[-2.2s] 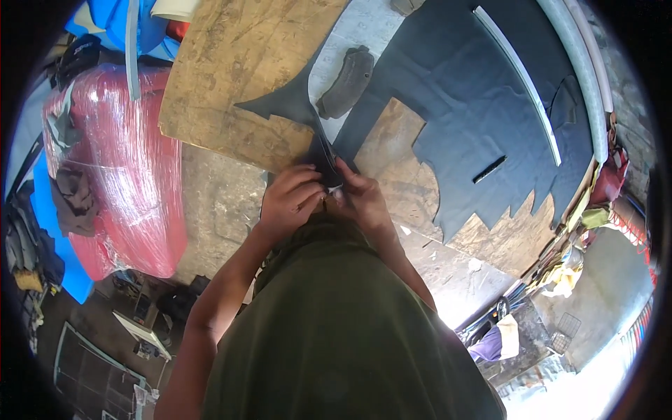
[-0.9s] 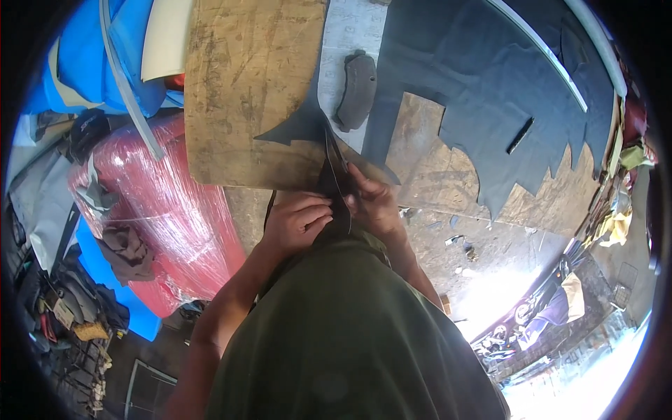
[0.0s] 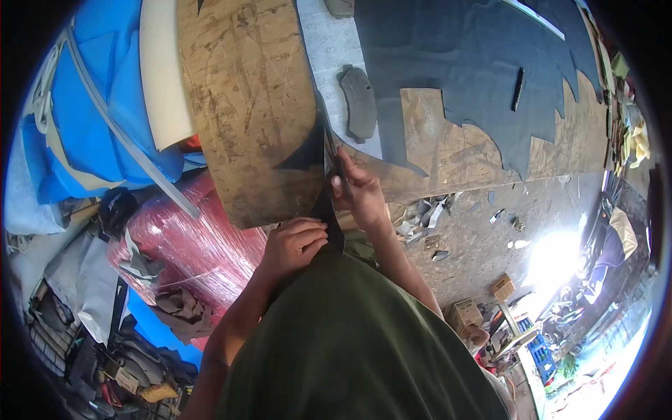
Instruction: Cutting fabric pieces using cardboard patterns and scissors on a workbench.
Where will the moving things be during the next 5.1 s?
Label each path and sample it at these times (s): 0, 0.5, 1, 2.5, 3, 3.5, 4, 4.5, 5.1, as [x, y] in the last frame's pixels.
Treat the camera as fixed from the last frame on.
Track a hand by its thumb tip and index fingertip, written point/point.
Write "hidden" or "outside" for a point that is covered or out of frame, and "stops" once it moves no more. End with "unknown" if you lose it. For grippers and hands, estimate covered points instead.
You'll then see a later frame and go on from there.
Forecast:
black-handled scissors: [334, 152] [327, 131] [323, 116] [304, 56] [288, 51] [276, 36] [276, 19] [276, 9] outside
thin black leather scrap strip: [318, 163] [310, 162] [305, 165] [269, 177] [243, 179] [217, 171] [206, 170] [190, 169] [176, 162]
left hand: [322, 241]/[324, 235] [311, 242]/[313, 237] [303, 244]/[306, 239] [244, 264]/[249, 254] [210, 262]/[216, 251] [178, 252]/[185, 239] [165, 241]/[170, 231] [153, 237]/[157, 228] [137, 233]/[140, 222]
right hand: [334, 183]/[338, 152] [327, 164]/[332, 134] [321, 141]/[326, 113] [301, 82]/[307, 56] [274, 66]/[288, 50] [252, 56]/[279, 39] [244, 38]/[279, 27] [243, 18]/[278, 17] outside/[283, 3]

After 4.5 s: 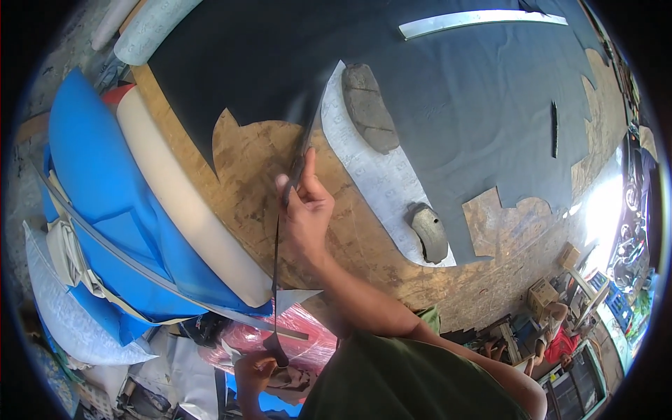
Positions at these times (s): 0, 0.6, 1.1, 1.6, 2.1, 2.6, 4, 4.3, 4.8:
black-handled scissors: [303, 147] [302, 125] [309, 114] [363, 143] [479, 211] [485, 216] [487, 230] [487, 277] [456, 264]
smooth gray brake pad: [429, 233] [429, 233] [429, 233] [429, 233] [429, 233] [419, 217] [393, 224] [383, 205] [389, 211]
grooved gray brake pad: [370, 108] [370, 108] [370, 108] [370, 108] [370, 108] [370, 108] [330, 117] [337, 133] [337, 133]
thin black leather scrap strip: [280, 300] [264, 298] [272, 291] [324, 299] hidden hidden hidden hidden hidden
left hand: [274, 367]/[274, 359] [258, 368]/[257, 360] [268, 372]/[267, 364] [335, 363]/[333, 357] [370, 346]/[366, 342] [424, 202]/[395, 204] [344, 128]/[313, 123] [426, 230]/[423, 217] [427, 240]/[430, 226]
right hand: [278, 179]/[308, 150] [273, 152]/[304, 129] [290, 143]/[313, 118] [385, 152]/[361, 140] [494, 235]/[483, 212] [507, 240]/[498, 221] [512, 263]/[502, 242] [510, 300]/[497, 281] [467, 295]/[459, 274]

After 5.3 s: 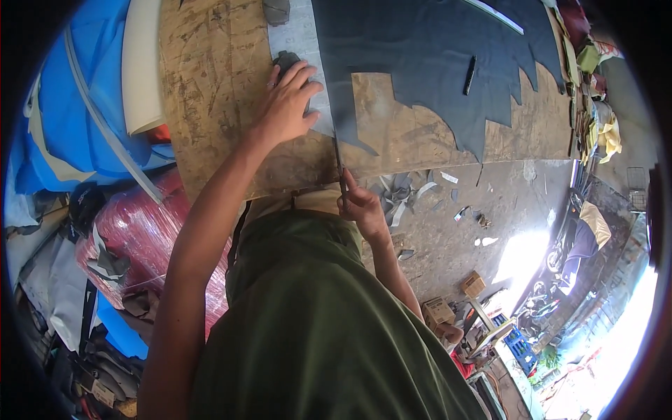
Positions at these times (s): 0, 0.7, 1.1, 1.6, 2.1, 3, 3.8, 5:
black-handled scissors: [339, 168] [338, 154] [336, 142] [333, 121] [336, 112] [328, 86] [318, 35] outside
smooth gray brake pad: [289, 76] [287, 69] [295, 91] [297, 90] [292, 84] stops
left hand: [311, 109]/[318, 90] [304, 95]/[314, 89] [297, 89]/[310, 86] [296, 80]/[308, 82] [340, 163]/[341, 150] [340, 188]/[345, 153] [339, 189]/[351, 159] [332, 174]/[342, 163]
right hand: [343, 205]/[341, 178] [340, 190]/[342, 160] [338, 180]/[340, 150] [336, 160]/[333, 151] [349, 158]/[345, 129] [331, 123]/[332, 95] [322, 76]/[325, 50] [314, 22]/[316, 4]

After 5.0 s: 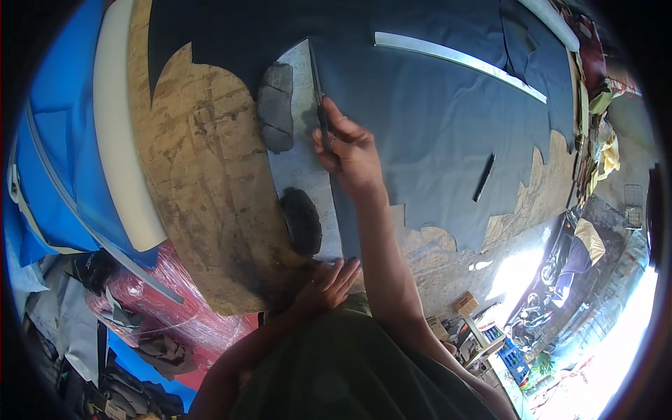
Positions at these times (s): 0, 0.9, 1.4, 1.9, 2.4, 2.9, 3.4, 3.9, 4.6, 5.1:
black-handled scissors: [320, 103] [379, 127] [411, 146] [425, 166] stops
black pen: [484, 177] [484, 177] [484, 177] [489, 169] [478, 171] [382, 247] [325, 267] [344, 215] [382, 255] [345, 159]
smooth gray brake pad: [301, 222] [301, 222] [301, 222] [298, 204] [250, 244] [247, 238] hidden hidden hidden hidden
grooved gray brake pad: [276, 107] [276, 107] [245, 101] [202, 194] stops
long curved white-and-black pattern: [301, 166] [301, 166] [301, 166] [301, 166] [301, 166] [295, 161] [240, 210] [226, 187] [250, 247] [250, 247]
curved black leather panel: hidden hidden hidden hidden hidden hidden [304, 190] [303, 212] [291, 229] [302, 189]
left hand: [339, 281]/[349, 271] [347, 273]/[351, 257] [254, 95]/[234, 85] [306, 197]/[274, 188] [275, 222]/[252, 217] [307, 210]/[304, 220] [251, 255]/[245, 244] [286, 236]/[272, 240] [228, 161]/[220, 152] [275, 154]/[265, 122]
right hand: [322, 137]/[324, 101] [379, 169]/[376, 134] [417, 185]/[413, 161] [477, 173]/[482, 166] [474, 177]/[477, 164] [371, 246]/[378, 239] [321, 261]/[323, 257] [338, 214]/[328, 205] [364, 251]/[374, 245] [311, 157]/[305, 147]

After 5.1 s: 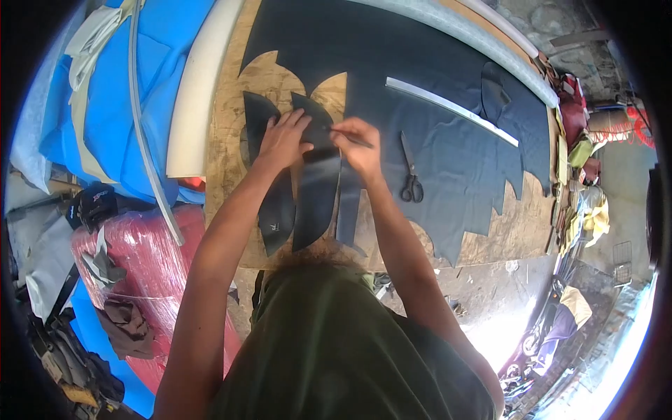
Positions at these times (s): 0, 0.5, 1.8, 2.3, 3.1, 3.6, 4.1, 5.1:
black pen: [356, 140] [334, 118] [325, 151] [169, 291] [366, 318] [442, 246] [475, 188] [492, 173]
long curved white-and-black pattern: [271, 189] [271, 189] [254, 189] [178, 322] hidden hidden hidden hidden
curved black leather panel: [318, 173] [317, 173] [306, 186] [190, 277] hidden hidden hidden hidden
half-moon white-and-black pattern: [494, 92] [494, 92] [494, 92] [494, 92] [494, 92] [494, 92] [494, 92] [482, 108]
left hand: [306, 143]/[306, 119] [307, 144]/[302, 112] [250, 188]/[237, 187] [197, 279]/[183, 264] [164, 280]/[156, 275] [333, 241]/[337, 219] [378, 197]/[364, 190] [431, 156]/[401, 118]
right hand: [335, 136]/[332, 130] [321, 122]/[320, 120] [315, 165]/[314, 135] [188, 271]/[159, 255] [356, 295]/[351, 292] [433, 252]/[434, 245] [477, 181]/[480, 179] [494, 95]/[484, 87]

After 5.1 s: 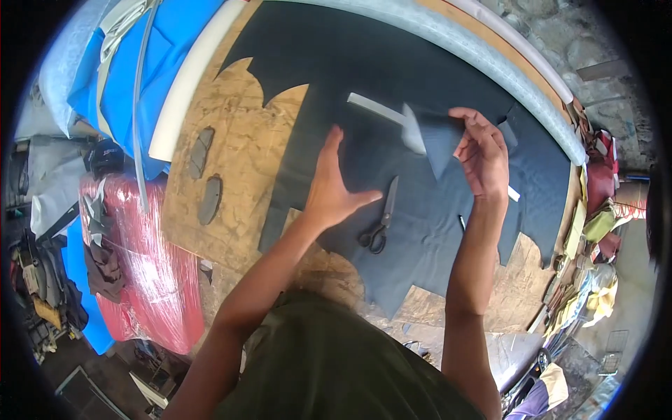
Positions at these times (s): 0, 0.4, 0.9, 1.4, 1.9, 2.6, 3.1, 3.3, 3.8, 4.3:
half-moon white-and-black pattern: [430, 136] [340, 93] [332, 121] [316, 131] [308, 148] stops
left hand: [371, 190]/[339, 140] [299, 161]/[296, 134] [312, 80]/[335, 59] [289, 223]/[284, 198] [258, 214]/[258, 198] [275, 212]/[280, 199] stops
right hand: [464, 122]/[451, 111] [372, 78]/[363, 77] [319, 205]/[324, 192] [313, 162]/[316, 136] [308, 170]/[310, 146] unknown

